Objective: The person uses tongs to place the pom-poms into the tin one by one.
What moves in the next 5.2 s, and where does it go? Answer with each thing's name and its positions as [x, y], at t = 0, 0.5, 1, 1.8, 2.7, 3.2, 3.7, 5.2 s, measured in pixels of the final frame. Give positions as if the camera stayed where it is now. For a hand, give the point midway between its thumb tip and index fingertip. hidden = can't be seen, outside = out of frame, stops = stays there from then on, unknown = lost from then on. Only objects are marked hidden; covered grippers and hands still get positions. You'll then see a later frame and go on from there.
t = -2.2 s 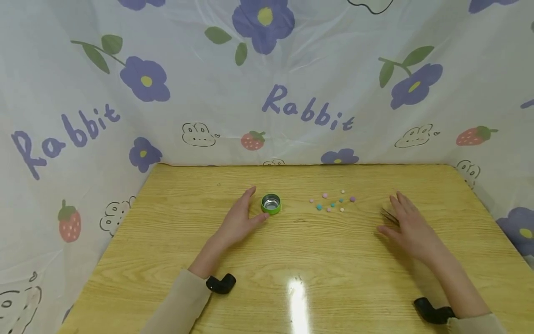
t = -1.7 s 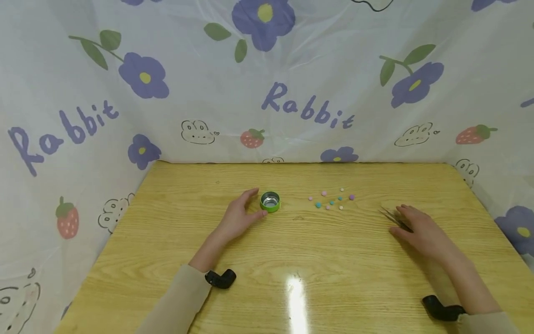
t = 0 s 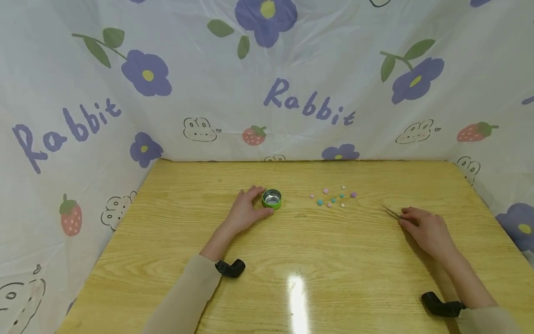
metal tweezers: [396, 215] [393, 211] [387, 205] [377, 198] [374, 196] [373, 196] [373, 197] [326, 192]
purple pom-pom: [353, 195] [353, 195] [353, 195] [353, 195] [353, 195] [353, 195] [354, 192] [307, 186]
right hand: [389, 218] [386, 215] [380, 210] [370, 200] [367, 198] [367, 199] [366, 199] [321, 195]

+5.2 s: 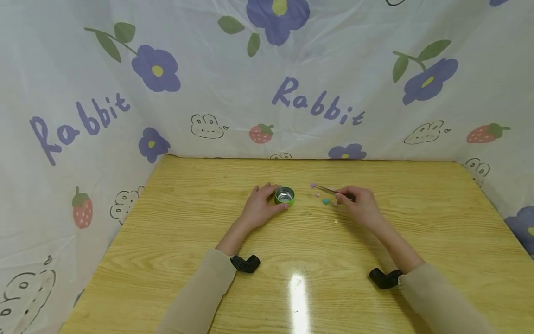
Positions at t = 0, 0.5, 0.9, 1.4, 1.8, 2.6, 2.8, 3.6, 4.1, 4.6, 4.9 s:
metal tweezers: [332, 192] [309, 195] [307, 194] [310, 194] [328, 191] [362, 190] [367, 190] stops
purple pom-pom: [313, 186] [291, 190] [287, 191] [286, 197] stops
right hand: [327, 195] [304, 198] [301, 197] [304, 196] [322, 193] [354, 191] [358, 192] stops

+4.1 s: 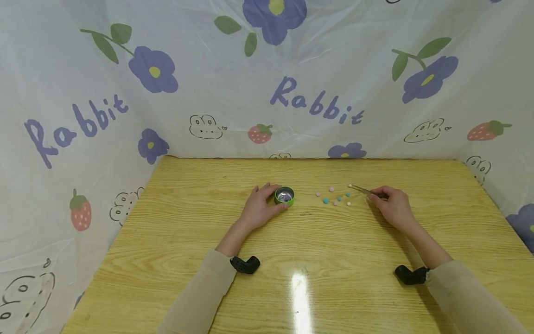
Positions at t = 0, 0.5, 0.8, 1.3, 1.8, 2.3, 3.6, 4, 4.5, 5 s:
metal tweezers: [368, 191] [368, 192] [368, 191] [368, 191] [355, 189] [341, 188] [309, 195] [309, 195] [315, 192] [335, 188]
small white pom-pom: [350, 186] [350, 185] [351, 184] [350, 184] [334, 182] [321, 181] [290, 192] hidden hidden hidden
right hand: [360, 195] [361, 194] [361, 193] [360, 193] [348, 193] [334, 191] [303, 198] [302, 199] [309, 195] [327, 191]

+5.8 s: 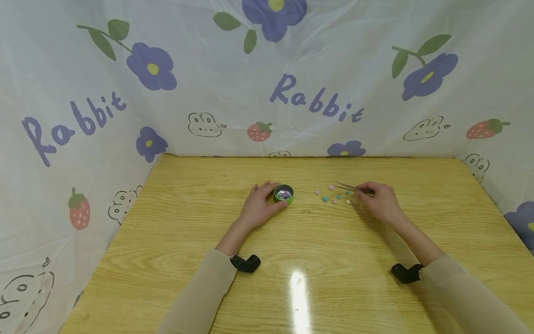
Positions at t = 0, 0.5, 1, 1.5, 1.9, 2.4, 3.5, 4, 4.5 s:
metal tweezers: [353, 188] [350, 190] [350, 190] [350, 190] [350, 190] [351, 190] [340, 186] [320, 190] [311, 192]
light pink pom-pom: [331, 187] [331, 187] [331, 187] [331, 187] [331, 186] [332, 186] [320, 182] [300, 185] [291, 189]
right hand: [347, 191] [345, 192] [344, 193] [344, 193] [344, 193] [344, 194] [334, 189] [315, 192] [305, 195]

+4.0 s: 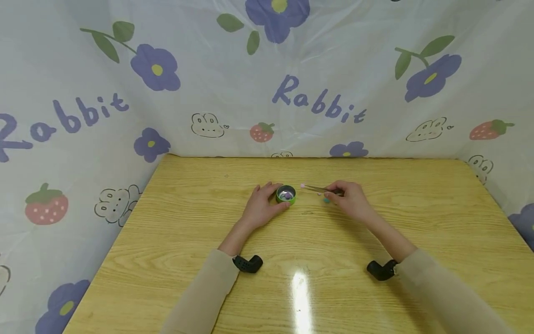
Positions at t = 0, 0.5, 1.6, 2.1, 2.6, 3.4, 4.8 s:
metal tweezers: [322, 190] [313, 192] [312, 190] [326, 191] [349, 187] [369, 192] [367, 191]
right hand: [317, 193] [307, 195] [305, 193] [319, 193] [341, 190] [362, 194] [360, 195]

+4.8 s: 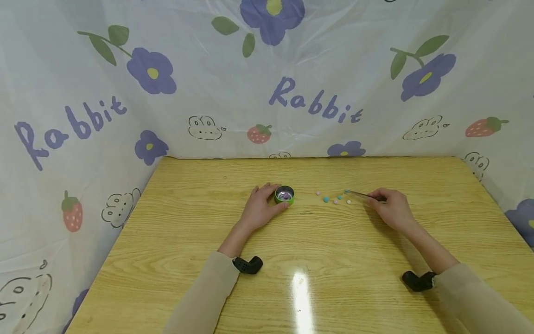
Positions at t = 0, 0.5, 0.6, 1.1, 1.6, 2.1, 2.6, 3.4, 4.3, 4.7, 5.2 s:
metal tweezers: [365, 195] [353, 190] [351, 190] [329, 191] [310, 192] [307, 193] [306, 194] [309, 193] [339, 188] [356, 194] [362, 199]
small teal pom-pom: [346, 191] [335, 186] [332, 186] [309, 185] [291, 188] [288, 190] [288, 191] hidden hidden hidden hidden
right hand: [358, 198] [347, 193] [344, 192] [322, 193] [303, 195] [300, 197] [299, 197] [302, 196] [331, 190] [349, 197] [355, 200]

